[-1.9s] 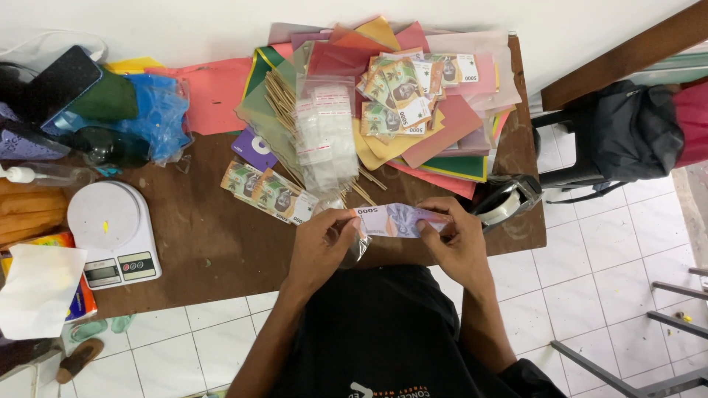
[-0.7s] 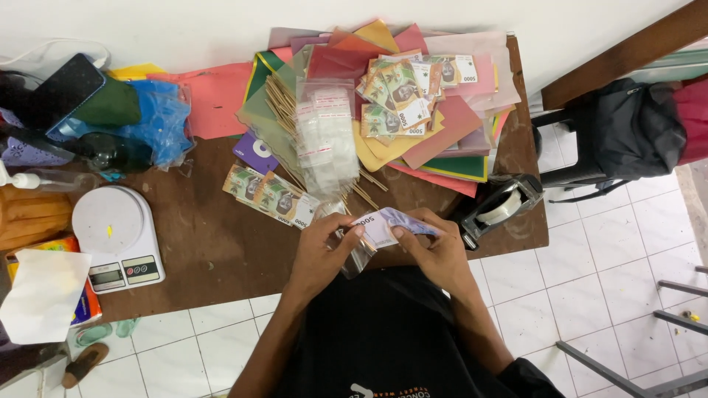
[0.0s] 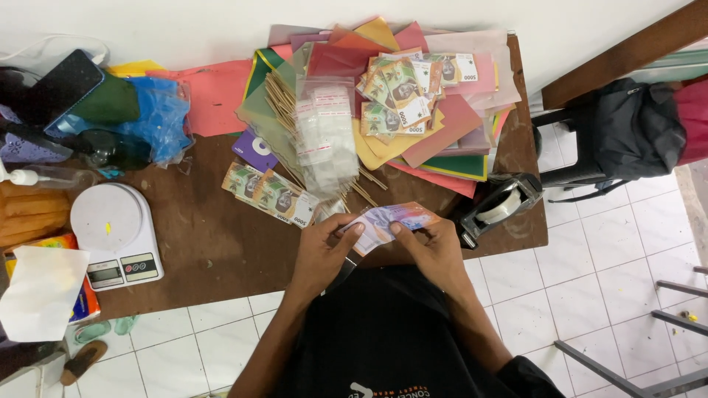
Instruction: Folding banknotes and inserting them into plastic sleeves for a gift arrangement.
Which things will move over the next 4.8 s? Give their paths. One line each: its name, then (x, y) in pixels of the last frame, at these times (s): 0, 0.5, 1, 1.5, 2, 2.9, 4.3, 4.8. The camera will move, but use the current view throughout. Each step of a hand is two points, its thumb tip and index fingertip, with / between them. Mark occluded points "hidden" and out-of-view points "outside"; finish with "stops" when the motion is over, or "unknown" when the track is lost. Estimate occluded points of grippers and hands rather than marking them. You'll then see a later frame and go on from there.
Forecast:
5000 rupiah banknote: (385, 224) (384, 223) (376, 224) (378, 221) (379, 223) (374, 235) (366, 241) (362, 245)
clear plastic sleeve: (353, 255) (358, 250) (354, 253) (358, 249) (368, 243) (369, 245) (364, 246) (360, 249)
right hand: (392, 227)/(390, 228) (392, 221)/(391, 224) (389, 221)/(395, 224) (381, 225)/(384, 223) (387, 216)/(388, 213) (383, 222)/(391, 225) (382, 226)/(383, 216) (367, 231)/(370, 218)

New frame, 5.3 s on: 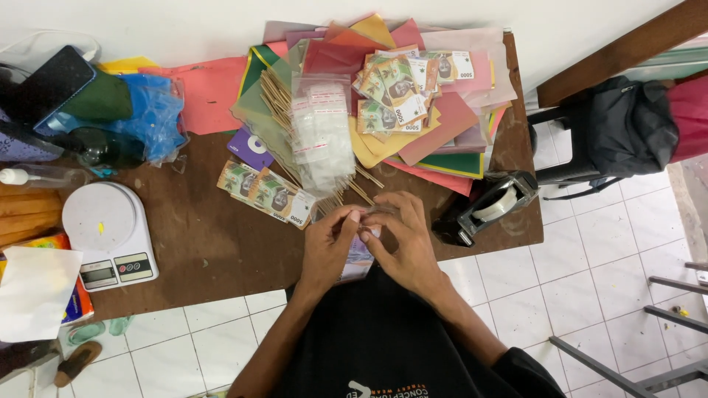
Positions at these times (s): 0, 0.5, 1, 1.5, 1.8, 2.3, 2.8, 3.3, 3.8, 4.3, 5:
left hand: (356, 211)/(366, 207) (347, 207)/(358, 206) (361, 224)/(360, 211) (361, 229)/(364, 225) (344, 219)/(356, 202) (358, 223)/(364, 219) (357, 228)/(363, 212) (361, 230)/(363, 222) stops
right hand: (362, 232)/(365, 223) (378, 222)/(388, 197) (381, 221)/(379, 212) (380, 222)/(378, 212) (381, 223)/(380, 219) (381, 228)/(382, 222) (383, 228)/(385, 223) (379, 240)/(383, 229) (383, 242)/(385, 232) (475, 236)/(470, 239) (470, 243)/(467, 245)

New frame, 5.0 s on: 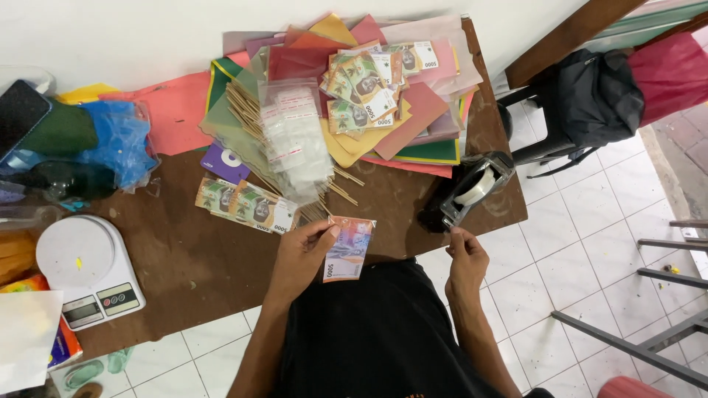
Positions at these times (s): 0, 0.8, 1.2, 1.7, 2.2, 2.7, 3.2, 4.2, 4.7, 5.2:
5000 rupiah banknote: (347, 249) (351, 249) (351, 237) (355, 241) (355, 244) (354, 251) (348, 229) (365, 94) stops
clear plastic sleeve: (347, 249) (351, 249) (351, 237) (355, 241) (355, 244) (354, 251) (348, 229) (365, 94) stops
clear plastic sleeve: hidden hidden hidden hidden hidden hidden hidden hidden (313, 198) (294, 237)
piece of clear tape: (450, 228) (408, 236) (380, 241) (365, 228) (362, 225) (355, 225) hidden hidden hidden hidden
left hand: (339, 230)/(342, 225) (340, 229)/(342, 223) (338, 220)/(345, 218) (347, 225)/(354, 218) (349, 230)/(357, 226) (340, 228)/(348, 226) (331, 216)/(322, 192) (291, 235)/(268, 220) (272, 237)/(255, 222) (278, 217)/(279, 203)
right hand: (454, 229)/(452, 231) (428, 245)/(427, 248) (385, 239)/(384, 232) (369, 236)/(382, 199) (367, 230)/(377, 199) (359, 237)/(373, 204) (357, 233)/(360, 228) (311, 209)/(325, 196) (323, 206)/(323, 201) (298, 243)/(300, 236)

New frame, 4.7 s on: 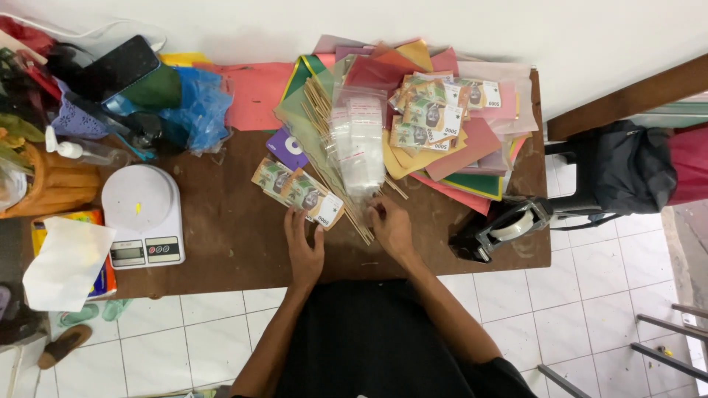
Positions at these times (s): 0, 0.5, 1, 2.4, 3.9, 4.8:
clear plastic sleeve: (363, 200) (343, 232) (331, 206) (332, 242) (303, 226) (318, 235)
clear plastic sleeve: hidden hidden hidden (359, 202) (359, 152) hidden
left hand: (320, 227)/(307, 209) (332, 210)/(333, 198) (312, 203)/(313, 190) (331, 221)/(334, 208) (322, 220)/(325, 215) (320, 209)/(317, 198)
right hand: (372, 209)/(371, 205) (348, 238)/(349, 232) (358, 201)/(360, 206) (376, 211)/(368, 198) (373, 151)/(386, 134) (333, 224)/(332, 223)

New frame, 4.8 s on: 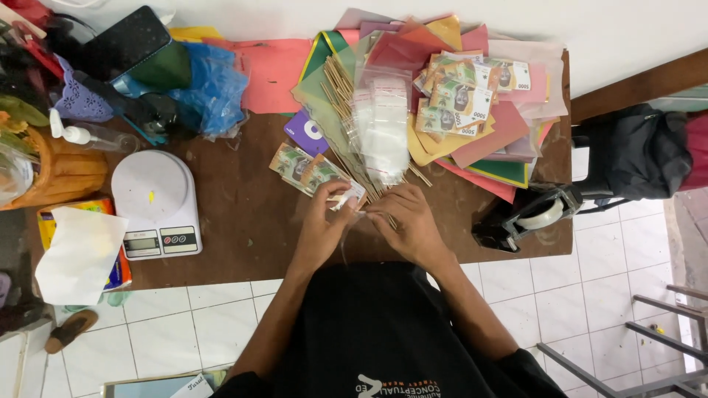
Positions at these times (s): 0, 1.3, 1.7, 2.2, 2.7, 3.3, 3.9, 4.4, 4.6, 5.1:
5000 rupiah banknote: (330, 180) (330, 180) (330, 184) (331, 188) (329, 189) (330, 185) (332, 184) (346, 191) (350, 202) (353, 212)
clear plastic sleeve: (353, 227) (301, 213) (303, 213) (304, 215) (302, 218) (303, 218) (304, 218) (333, 212) (332, 216) (333, 224)
left hand: (356, 200)/(349, 187) (304, 183)/(309, 178) (306, 183)/(312, 178) (310, 184)/(315, 181) (304, 187)/(310, 182) (307, 187)/(313, 182) (305, 187)/(311, 182) (334, 195)/(340, 191) (333, 195)/(339, 193) (340, 201)/(344, 198)
right hand: (368, 215)/(368, 213) (336, 209)/(342, 188) (336, 209)/(341, 185) (336, 206)/(342, 182) (335, 205)/(341, 184) (335, 204)/(341, 183) (342, 196)/(343, 183) (359, 202)/(351, 192) (364, 195)/(353, 190) (350, 217)/(346, 212)

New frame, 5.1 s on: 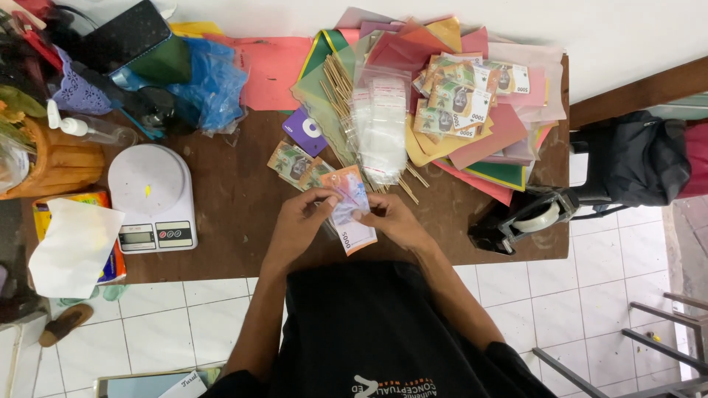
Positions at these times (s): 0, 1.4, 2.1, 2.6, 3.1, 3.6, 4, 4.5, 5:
5000 rupiah banknote: (348, 209) (384, 198) (379, 218) (383, 199) (377, 207) (370, 219) (368, 226) (368, 236) (371, 238)
clear plastic sleeve: (331, 222) (351, 220) (353, 221) (356, 225) (356, 229) (354, 235) (359, 236) (362, 235) (367, 235)
left hand: (338, 200)/(342, 197) (352, 206)/(350, 193) (354, 211)/(352, 200) (354, 213)/(353, 201) (355, 213)/(354, 200) (357, 215)/(354, 201) (360, 211)/(361, 203) (365, 215)/(365, 208) (363, 213)/(365, 208)
right hand: (347, 216)/(343, 211) (384, 204)/(397, 205) (375, 226)/(391, 220) (389, 207)/(392, 205) (392, 203)/(396, 205) (377, 211)/(378, 206) (376, 211)/(381, 215) (378, 215)/(382, 215) (378, 215)/(382, 205)

